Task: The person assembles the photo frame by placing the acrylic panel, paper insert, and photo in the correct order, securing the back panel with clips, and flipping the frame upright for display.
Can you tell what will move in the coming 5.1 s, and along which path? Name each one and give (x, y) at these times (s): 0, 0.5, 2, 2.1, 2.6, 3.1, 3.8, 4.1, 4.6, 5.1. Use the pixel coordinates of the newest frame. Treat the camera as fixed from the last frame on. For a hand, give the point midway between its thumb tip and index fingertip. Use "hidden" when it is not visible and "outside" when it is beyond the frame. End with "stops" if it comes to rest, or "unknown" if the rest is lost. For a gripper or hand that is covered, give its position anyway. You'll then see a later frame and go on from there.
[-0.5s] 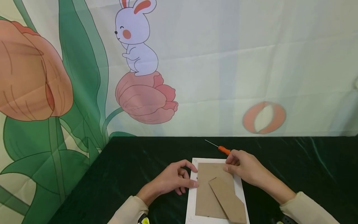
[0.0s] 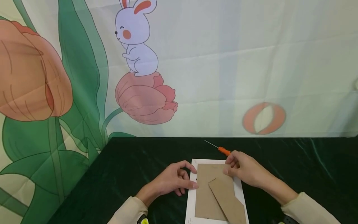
right hand: (221, 163) (221, 164) (219, 166) (219, 166) (216, 168) stops

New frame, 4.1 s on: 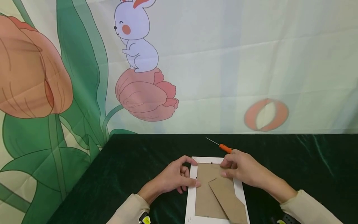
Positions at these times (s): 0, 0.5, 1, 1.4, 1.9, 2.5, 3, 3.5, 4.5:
right hand: (217, 168) (216, 166) (217, 167) (218, 167) (224, 145) (222, 142) (222, 146) (221, 148) (220, 143)

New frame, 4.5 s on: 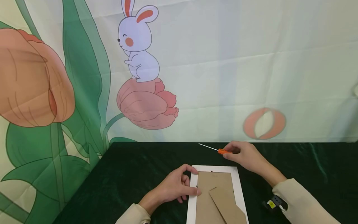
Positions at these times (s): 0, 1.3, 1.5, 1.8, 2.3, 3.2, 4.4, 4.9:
orange-handled screwdriver: (220, 151) (247, 167) (254, 172) (260, 178) (263, 187) (263, 190) stops
right hand: (220, 150) (243, 164) (249, 168) (255, 174) (259, 179) (258, 183) stops

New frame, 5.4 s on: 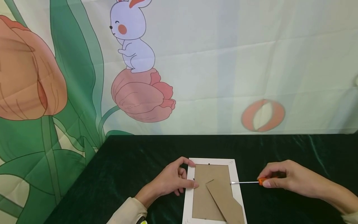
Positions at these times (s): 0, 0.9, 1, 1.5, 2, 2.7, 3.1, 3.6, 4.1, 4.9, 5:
orange-handled screwdriver: (260, 182) (260, 181) (260, 182) (260, 182) (259, 182) (260, 182) (259, 182) (259, 181) (257, 178) (254, 174) (254, 174)
right hand: (255, 176) (257, 175) (257, 175) (256, 176) (255, 176) (254, 177) (254, 178) (253, 178) (251, 176) (248, 172) (248, 172)

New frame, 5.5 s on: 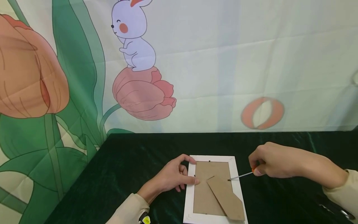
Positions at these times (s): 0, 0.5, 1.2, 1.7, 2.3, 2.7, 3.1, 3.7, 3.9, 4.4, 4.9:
orange-handled screwdriver: (253, 171) (256, 173) (235, 155) (229, 154) (233, 157) (233, 159) stops
right hand: (248, 169) (249, 169) (231, 152) (223, 152) (227, 155) (227, 157) stops

